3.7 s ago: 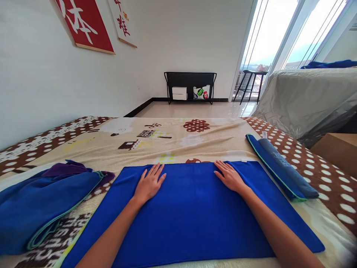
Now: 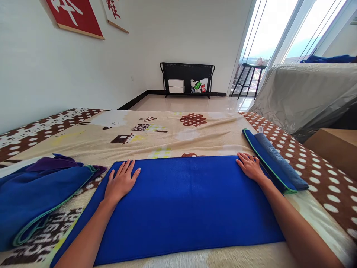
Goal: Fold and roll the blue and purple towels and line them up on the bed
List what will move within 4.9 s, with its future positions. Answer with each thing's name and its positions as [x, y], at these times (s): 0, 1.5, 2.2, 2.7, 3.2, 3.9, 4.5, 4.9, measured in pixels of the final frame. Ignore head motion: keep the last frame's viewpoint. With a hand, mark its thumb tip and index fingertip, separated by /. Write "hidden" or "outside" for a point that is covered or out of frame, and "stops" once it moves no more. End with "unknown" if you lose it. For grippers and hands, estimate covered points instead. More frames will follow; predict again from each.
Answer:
left hand: [139, 171]/[134, 161] [129, 168]/[127, 159] [127, 167]/[124, 158] [92, 246]/[96, 219] [119, 267]/[125, 233] [200, 222]/[200, 196] [195, 227]/[200, 200] [190, 229]/[198, 201]
right hand: [238, 160]/[236, 155] [236, 159]/[235, 152] [237, 156]/[237, 149] [268, 219]/[263, 197] [275, 237]/[272, 212] [201, 216]/[194, 195] [204, 218]/[197, 198] [208, 219]/[199, 198]

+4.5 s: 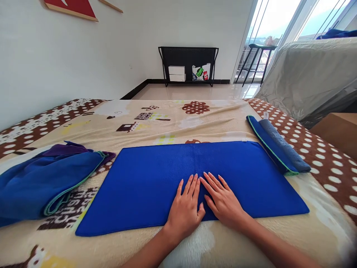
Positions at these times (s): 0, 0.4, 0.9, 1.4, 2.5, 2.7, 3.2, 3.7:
left hand: [199, 203]/[203, 180] [194, 205]/[201, 181] [140, 217]/[145, 192] [138, 199]/[143, 175] [138, 154]/[131, 146] [138, 154]/[131, 146] unknown
right hand: [207, 196]/[200, 178] [210, 197]/[202, 179] [250, 201]/[243, 182] [263, 193]/[257, 173] [241, 149]/[240, 140] [241, 148]/[244, 137] [243, 149]/[241, 142] [242, 148]/[240, 141]

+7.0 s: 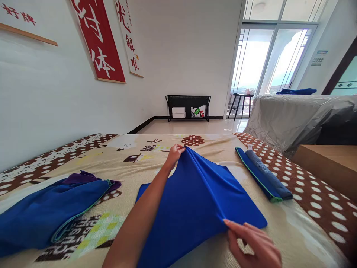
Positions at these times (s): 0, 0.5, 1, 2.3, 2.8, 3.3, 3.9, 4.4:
royal blue towel: [201, 199] [196, 160] [190, 160] hidden hidden [198, 219] [198, 219] [198, 216]
left hand: [187, 146]/[185, 145] [148, 116]/[143, 114] [158, 120]/[152, 120] unknown
right hand: [231, 233]/[221, 226] [271, 118]/[260, 119] [233, 119]/[230, 120] unknown

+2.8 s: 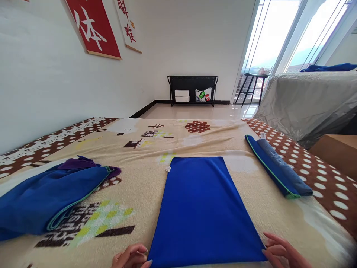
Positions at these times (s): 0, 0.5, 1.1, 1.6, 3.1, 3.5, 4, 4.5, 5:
royal blue towel: hidden [202, 211] [201, 207] [201, 204] stops

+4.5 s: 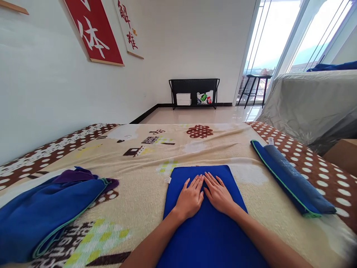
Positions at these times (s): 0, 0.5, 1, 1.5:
left hand: [203, 193]/[206, 179] [192, 200]/[192, 184] outside/[198, 240] outside/[177, 255]
right hand: [205, 189]/[202, 177] [219, 193]/[219, 178] [229, 263]/[227, 232] outside/[248, 250]

